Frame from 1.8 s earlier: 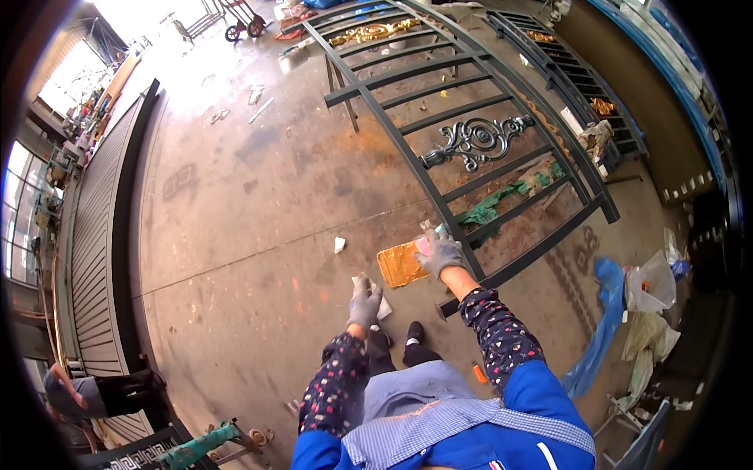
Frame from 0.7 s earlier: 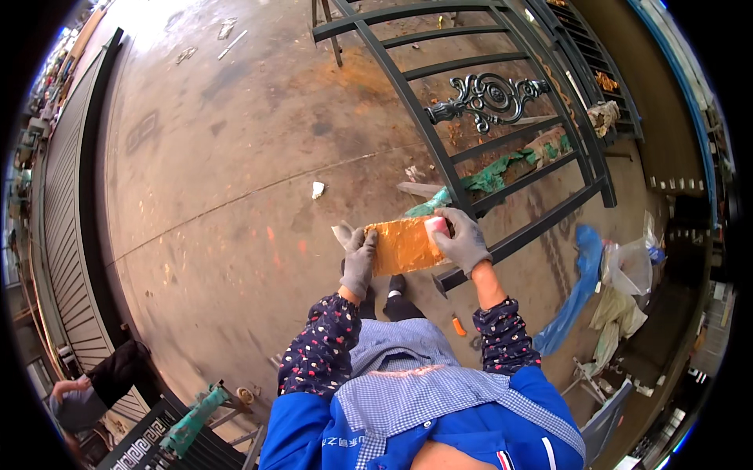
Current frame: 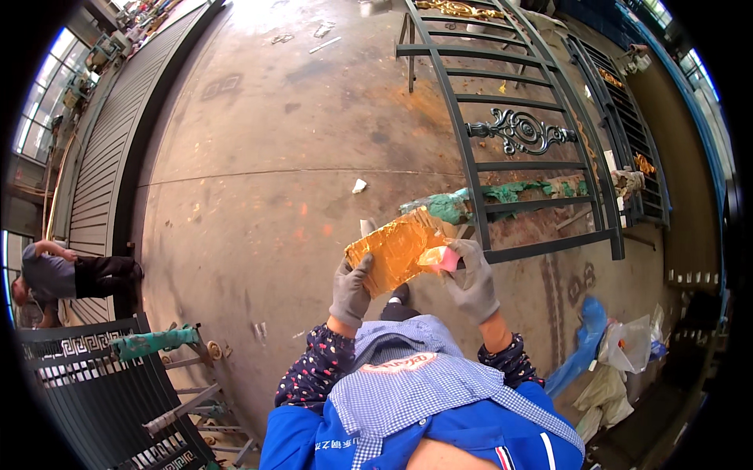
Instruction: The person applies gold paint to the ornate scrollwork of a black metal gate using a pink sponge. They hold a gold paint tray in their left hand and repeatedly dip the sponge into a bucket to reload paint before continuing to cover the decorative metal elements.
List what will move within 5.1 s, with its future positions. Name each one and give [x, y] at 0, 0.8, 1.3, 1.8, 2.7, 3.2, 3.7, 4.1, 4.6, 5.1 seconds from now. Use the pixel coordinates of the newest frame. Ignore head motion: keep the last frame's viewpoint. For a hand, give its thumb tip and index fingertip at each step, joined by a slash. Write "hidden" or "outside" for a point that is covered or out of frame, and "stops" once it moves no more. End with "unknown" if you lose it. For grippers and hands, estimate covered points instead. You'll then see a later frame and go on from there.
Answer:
gold paint-covered cardboard tray: [397, 250] [415, 360] [495, 333] [519, 316] [448, 276] [310, 215] [304, 112] [368, 68] [432, 46] [448, 55]
pink sponge: [439, 257] [460, 367] [532, 351] [546, 323] [512, 264] [415, 201] [406, 117] [471, 121] [482, 131] [487, 131]
left hand: [367, 255]/[372, 246] [384, 372]/[391, 356] [469, 342]/[475, 329] [501, 324]/[502, 313] [418, 286]/[421, 275] [279, 221]/[288, 214] [277, 107]/[286, 108] [346, 53]/[354, 62] [417, 27]/[422, 37] [437, 36]/[440, 47]
right hand: [443, 273]/[453, 245] [460, 374]/[472, 359] [528, 359]/[539, 344] [546, 328]/[551, 315] [514, 270]/[513, 251] [421, 203]/[422, 191] [399, 123]/[414, 117] [464, 122]/[482, 121] [477, 131]/[490, 133] [486, 134]/[493, 130]

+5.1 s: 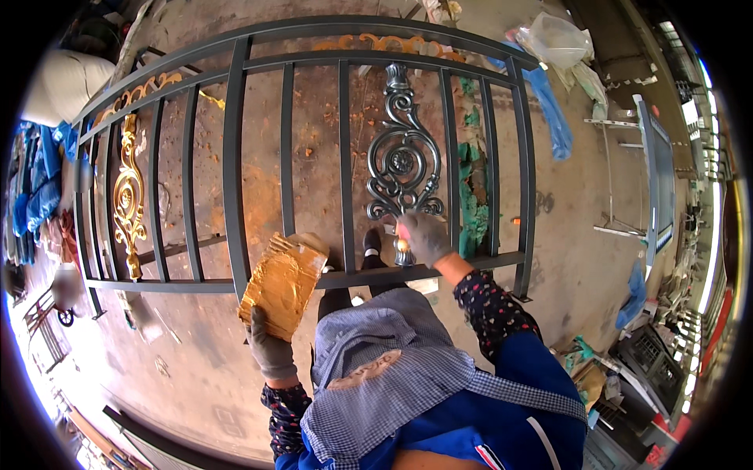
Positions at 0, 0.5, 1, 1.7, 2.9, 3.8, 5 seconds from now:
gold paint-covered cardboard tray: [282, 284] [295, 291] [297, 299] [300, 304] [304, 301] [315, 286] [311, 290]
pink sponge: [404, 229] [406, 204] [407, 147] [400, 173] [419, 166] [398, 154] [402, 186]
left hand: [253, 310]/[261, 292] [268, 320]/[270, 304] [273, 331]/[275, 315] [276, 337]/[277, 319] [282, 335]/[284, 315] [288, 316]/[291, 298] [287, 322]/[290, 303]
right hand: [408, 233]/[402, 221] [410, 203]/[408, 196] [410, 146]/[408, 141] [407, 174]/[401, 164] [415, 171]/[416, 162] [400, 154]/[399, 145] [403, 191]/[400, 180]

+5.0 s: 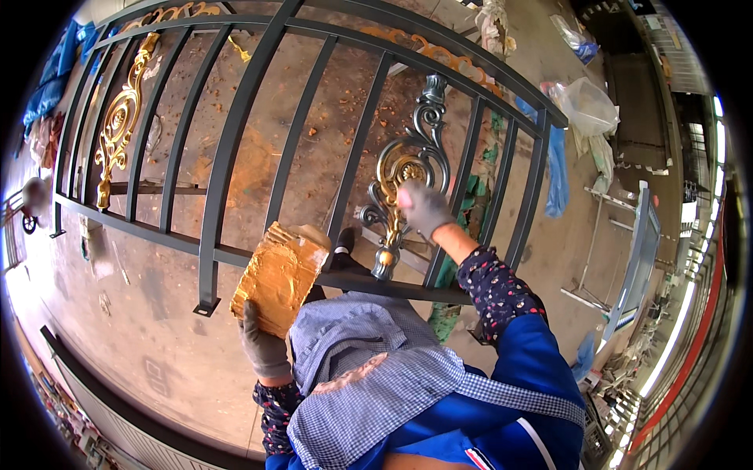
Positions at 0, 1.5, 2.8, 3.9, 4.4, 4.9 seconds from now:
gold paint-covered cardboard tray: [280, 277] [278, 274] hidden [243, 269] stops
pink sponge: [405, 197] [396, 186] [382, 201] [392, 216] [374, 215] [405, 219]
right hand: [404, 202]/[404, 191] [398, 191]/[399, 180] [383, 210]/[383, 198] [384, 218]/[393, 210] [377, 221]/[384, 210] [398, 222]/[406, 215]

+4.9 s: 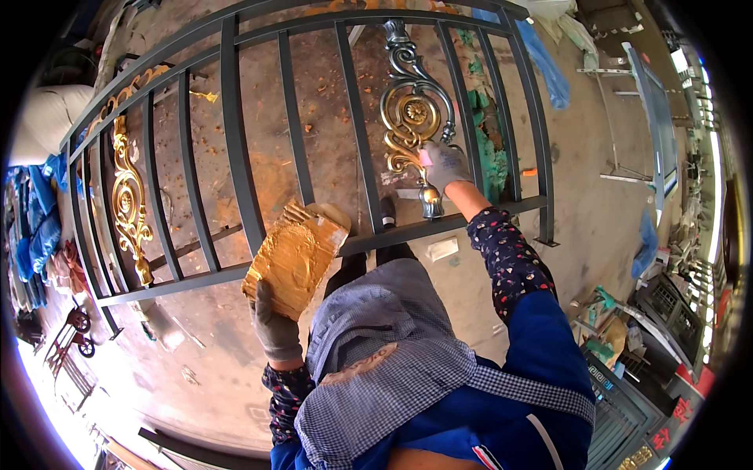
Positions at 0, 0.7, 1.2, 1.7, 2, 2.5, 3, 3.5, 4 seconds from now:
gold paint-covered cardboard tray: [294, 260] [301, 246] [303, 246] [316, 237] [321, 237] [327, 238] [337, 235] stops
pink sponge: [425, 156] [416, 178] [444, 168] [423, 206] [444, 205] [445, 205] [439, 184] [442, 169] [423, 165]
left hand: [259, 285]/[268, 267] [263, 272]/[273, 253] [265, 271]/[275, 252] [275, 256]/[285, 238] [280, 255]/[289, 236] [286, 256]/[294, 236] [298, 249]/[306, 232] stops
right hand: [420, 162]/[424, 153] [426, 180]/[421, 173] [444, 173]/[447, 163] [426, 209]/[426, 200] [445, 208]/[449, 199] [443, 207]/[448, 203] [441, 189]/[443, 177] [441, 171]/[446, 165] [429, 164]/[428, 157]

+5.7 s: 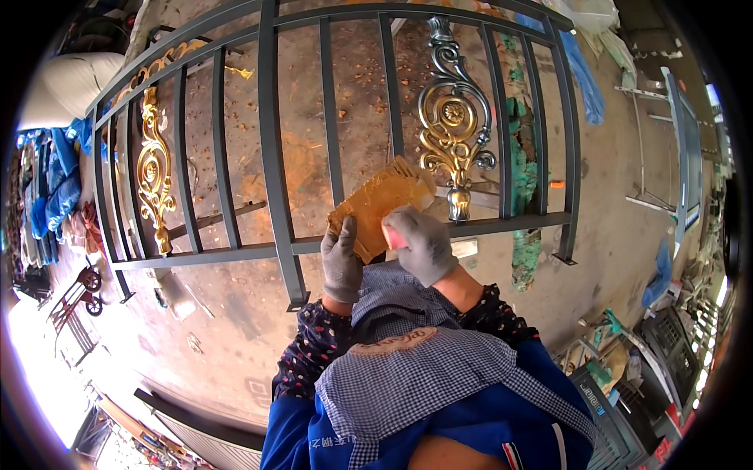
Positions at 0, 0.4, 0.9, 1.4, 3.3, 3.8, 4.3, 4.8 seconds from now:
gold paint-covered cardboard tray: [380, 208] [379, 206] [360, 203] [370, 191] [356, 206] [352, 204] [351, 210] [328, 225]
pink sponge: [393, 236] [395, 246] [486, 156] [481, 179] [485, 180] [470, 177] [465, 172] [457, 181]
left hand: [346, 219]/[355, 208] [343, 219]/[351, 209] [325, 217]/[329, 207] [334, 204]/[337, 196] [318, 215]/[322, 206] [315, 217]/[320, 207] [314, 223]/[317, 211] [293, 243]/[297, 231]
right hand: [398, 233]/[391, 223] [403, 241]/[394, 231] [484, 164]/[492, 155] [479, 178]/[485, 166] [484, 177]/[492, 171] [470, 180]/[473, 171] [467, 175]/[469, 162] [460, 188]/[460, 177]

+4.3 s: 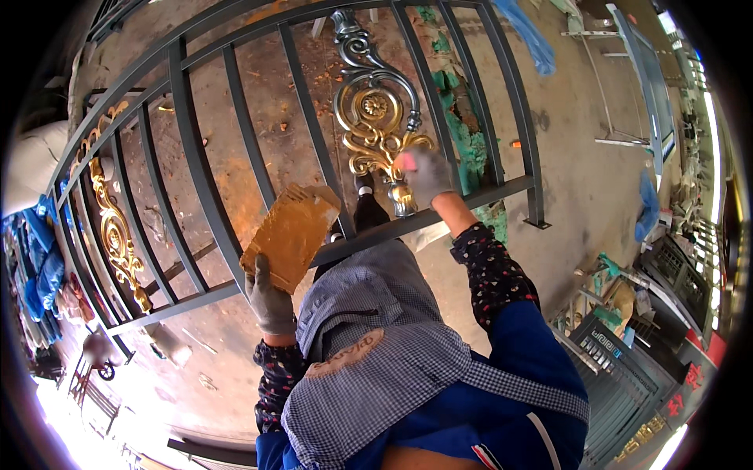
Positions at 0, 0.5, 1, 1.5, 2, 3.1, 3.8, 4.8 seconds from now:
gold paint-covered cardboard tray: [291, 235] [274, 254] [269, 265] [275, 257] [285, 250] [276, 261] [284, 248] [290, 237]
pink sponge: [405, 162] [398, 174] [393, 170] [420, 162] [415, 180] [413, 199] [411, 208] [423, 164]
left hand: [256, 258]/[260, 243] [245, 280]/[248, 265] [242, 292]/[246, 277] [246, 284]/[249, 268] [254, 273]/[258, 257] [248, 287]/[252, 270] [250, 272]/[253, 253] [256, 258]/[257, 240]
right hand: [407, 165]/[406, 151] [402, 180]/[400, 169] [394, 173]/[395, 166] [415, 166]/[421, 159] [415, 185]/[417, 173] [423, 201]/[417, 191] [413, 210]/[411, 200] [417, 170]/[423, 163]

